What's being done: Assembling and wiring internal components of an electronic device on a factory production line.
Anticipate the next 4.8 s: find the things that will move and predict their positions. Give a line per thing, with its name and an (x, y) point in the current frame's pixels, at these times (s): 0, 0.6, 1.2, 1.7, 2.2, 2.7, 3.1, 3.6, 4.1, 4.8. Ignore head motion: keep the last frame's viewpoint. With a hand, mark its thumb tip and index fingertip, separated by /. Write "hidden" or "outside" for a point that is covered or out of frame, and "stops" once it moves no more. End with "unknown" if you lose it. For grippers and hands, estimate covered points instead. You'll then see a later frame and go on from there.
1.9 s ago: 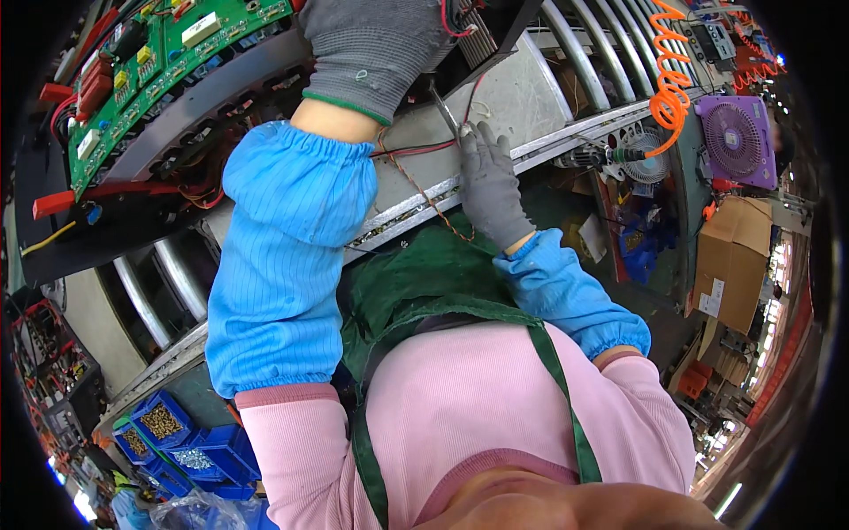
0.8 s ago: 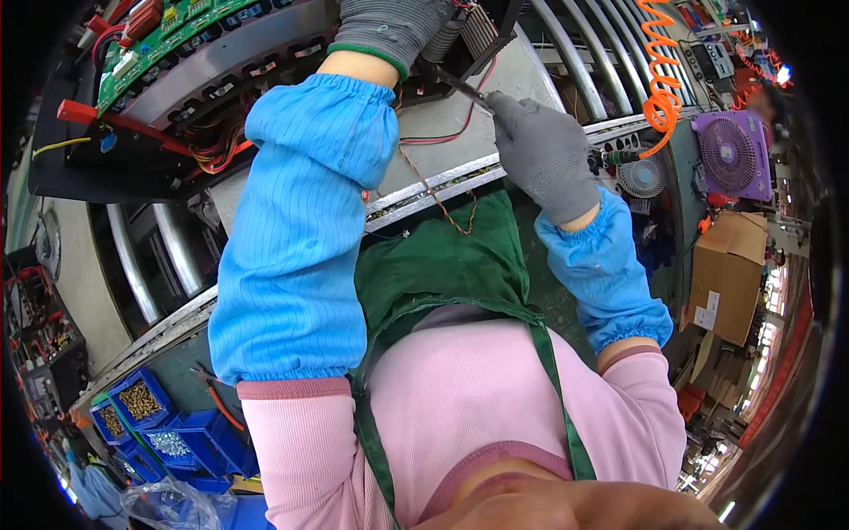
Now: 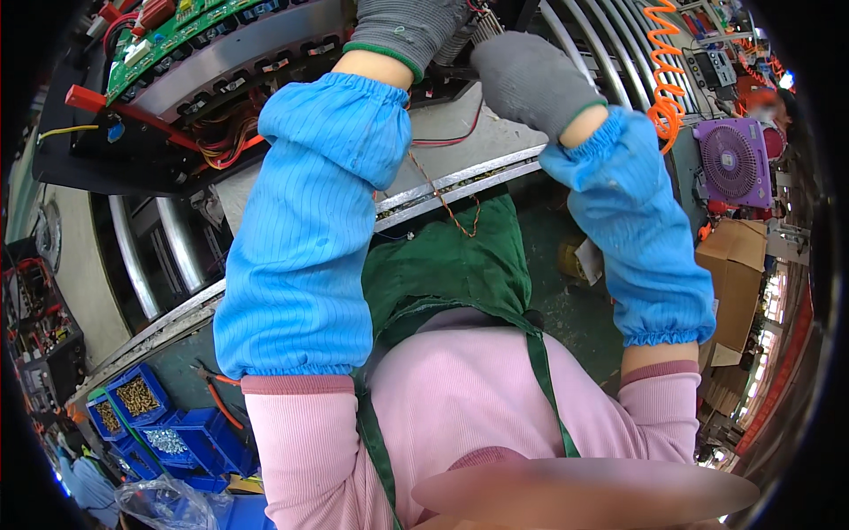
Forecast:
steel combination wrench: (478, 61) (481, 89) (484, 11) (480, 62) (512, 141) (467, 135) (460, 134) (465, 129) (470, 123) (475, 125)
right hand: (493, 75)/(486, 72) (497, 103)/(497, 97) (481, 5)/outside (492, 70)/(491, 66) (531, 157)/(540, 151) (479, 158)/(466, 168) (461, 160)/(450, 164) (468, 148)/(457, 148) (482, 147)/(467, 133) (490, 146)/(476, 128)

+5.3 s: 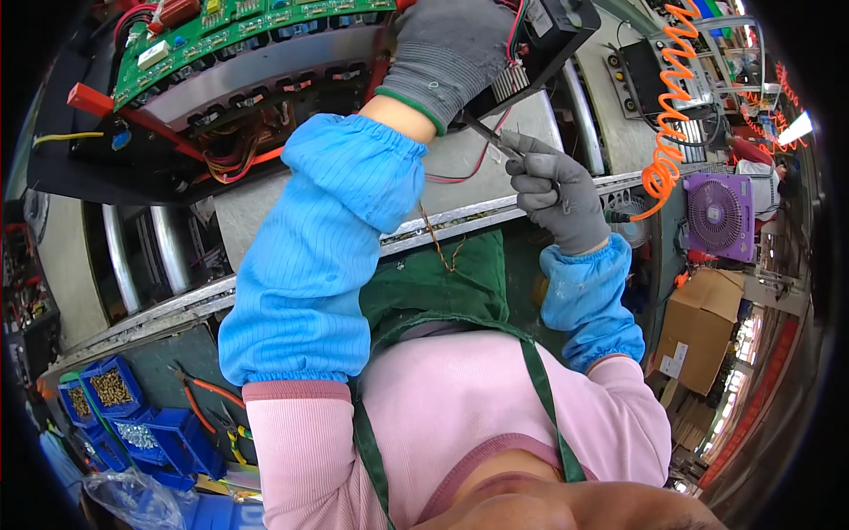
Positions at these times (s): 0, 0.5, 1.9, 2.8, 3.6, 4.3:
steel combination wrench: (507, 148) (533, 148) (514, 120) (477, 169) (486, 170) (509, 114)
left hand: (492, 26)/(481, 28) (487, 34)/(475, 35) (443, 53)/(470, 15) (443, 40)/(468, 14) (439, 35)/(466, 13) (424, 181)/(430, 158)
right hand: (535, 159)/(507, 139) (569, 168)/(554, 182) (503, 103)/(491, 114) (482, 199)/(473, 193) (492, 197)/(489, 194) (519, 115)/(515, 107)

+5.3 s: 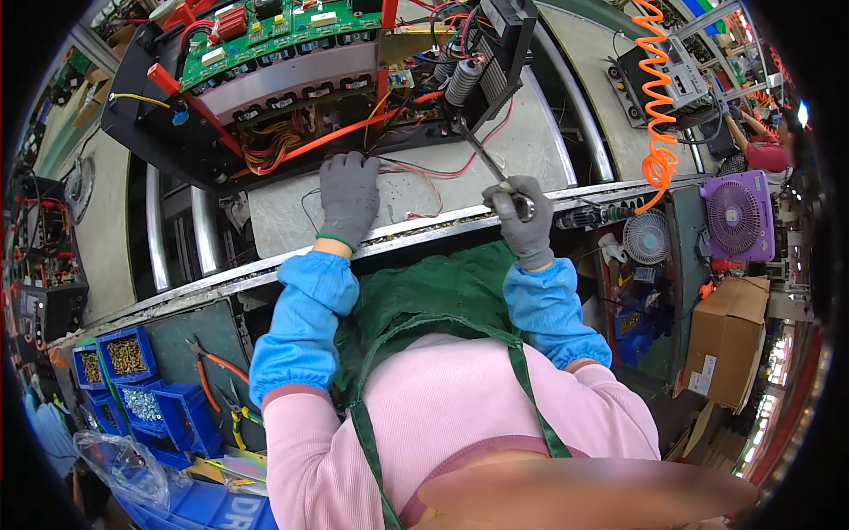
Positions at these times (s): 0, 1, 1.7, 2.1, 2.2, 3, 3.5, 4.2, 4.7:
steel combination wrench: (490, 163) (491, 109) (489, 167) (484, 93) (476, 91) (497, 134) (492, 150) (496, 101) (485, 164)
thin twisted wire lead with white connector: (418, 180) (438, 226) (411, 251) (413, 196) (430, 175) (448, 208) (452, 217) stops
left hand: (371, 177)/(372, 164) (378, 122)/(392, 107) (381, 194)/(391, 179) (374, 187)/(367, 179) (369, 178)/(366, 171) (403, 181)/(400, 159) (414, 181)/(411, 169) stops
right hand: (497, 192)/(502, 184) (483, 100)/(486, 99) (498, 191)/(492, 190) (476, 81)/(478, 91) (465, 78)/(471, 83) (480, 128)/(485, 128) (503, 158)/(502, 161) (488, 84)/(485, 93) (492, 183)/(494, 181)

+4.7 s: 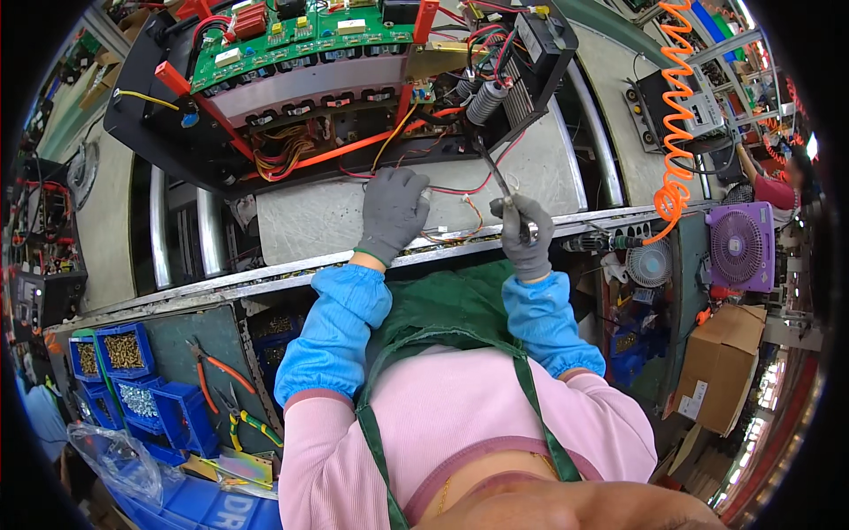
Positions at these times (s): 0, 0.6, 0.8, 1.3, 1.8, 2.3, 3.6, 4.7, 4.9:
steel combination wrench: (501, 183) (527, 145) (536, 188) (526, 187) stops
left hand: (424, 193)/(426, 180) (426, 191)/(427, 177) (452, 166)/(451, 144) (464, 136)/(453, 130) (463, 139)/(453, 128) (451, 134)/(444, 130) (461, 134)/(452, 124) stops
right hand: (506, 204)/(508, 202) (525, 138)/(518, 144) (555, 181)/(543, 188) (548, 178)/(535, 179) (542, 180)/(529, 179) stops

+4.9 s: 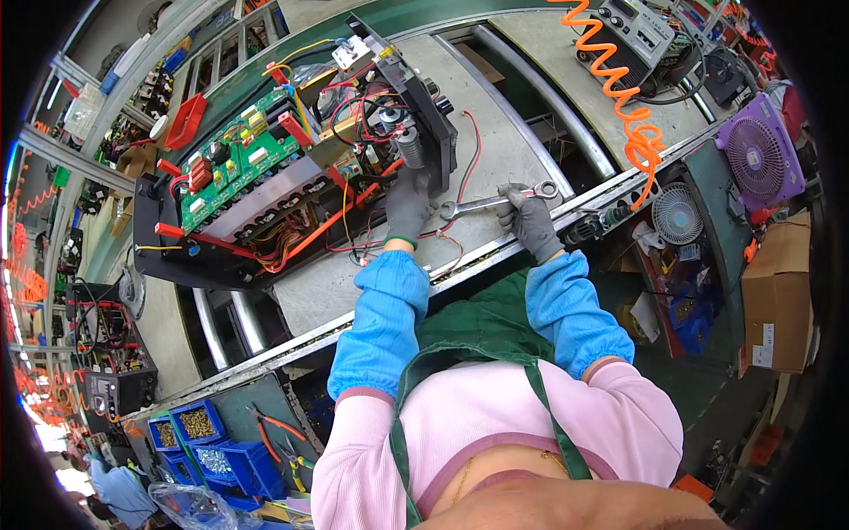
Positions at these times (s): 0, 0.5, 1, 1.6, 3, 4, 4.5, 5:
left hand: (425, 176)/(420, 175) (425, 175)/(418, 167) (423, 179)/(417, 170) (420, 181)/(413, 178) (427, 179)/(414, 177) (425, 177)/(416, 176) (426, 180)/(419, 176) (385, 233)/(383, 219)

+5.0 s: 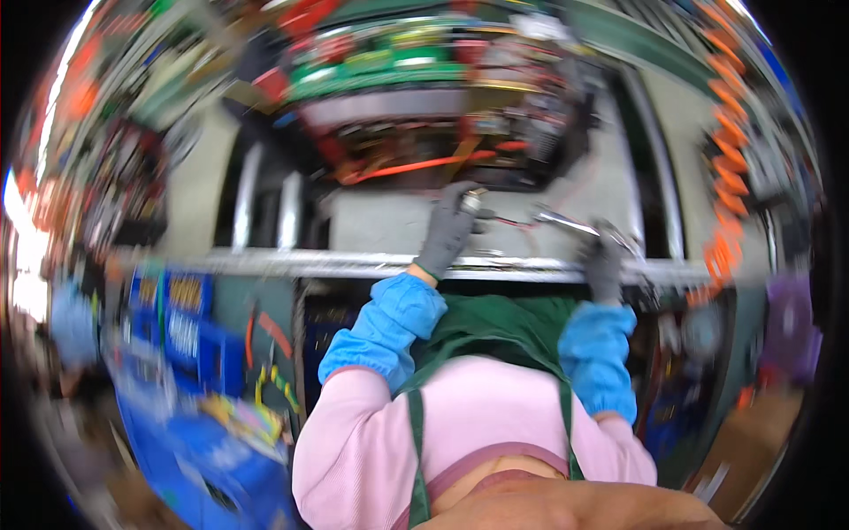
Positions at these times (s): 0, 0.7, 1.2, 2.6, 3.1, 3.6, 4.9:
steel combination wrench: (584, 228) (595, 226) (623, 199) hidden (640, 191) (663, 202) (614, 196)
open black welding machine chassis with green circuit board: (418, 106) (418, 106) (418, 106) (433, 100) (498, 86) (510, 78) (510, 78)
left hand: (475, 199)/(478, 186) (201, 349)/(183, 354) (260, 150)/(233, 142) (327, 110)/(293, 109) (390, 92)/(360, 77) (395, 119)/(381, 93) (325, 166)/(311, 149)
right hand: (601, 228)/(592, 223) (615, 219)/(605, 212) (653, 182)/(634, 189) (571, 201)/(571, 187) (623, 186)/(613, 181) (660, 206)/(661, 208) (609, 206)/(615, 202)

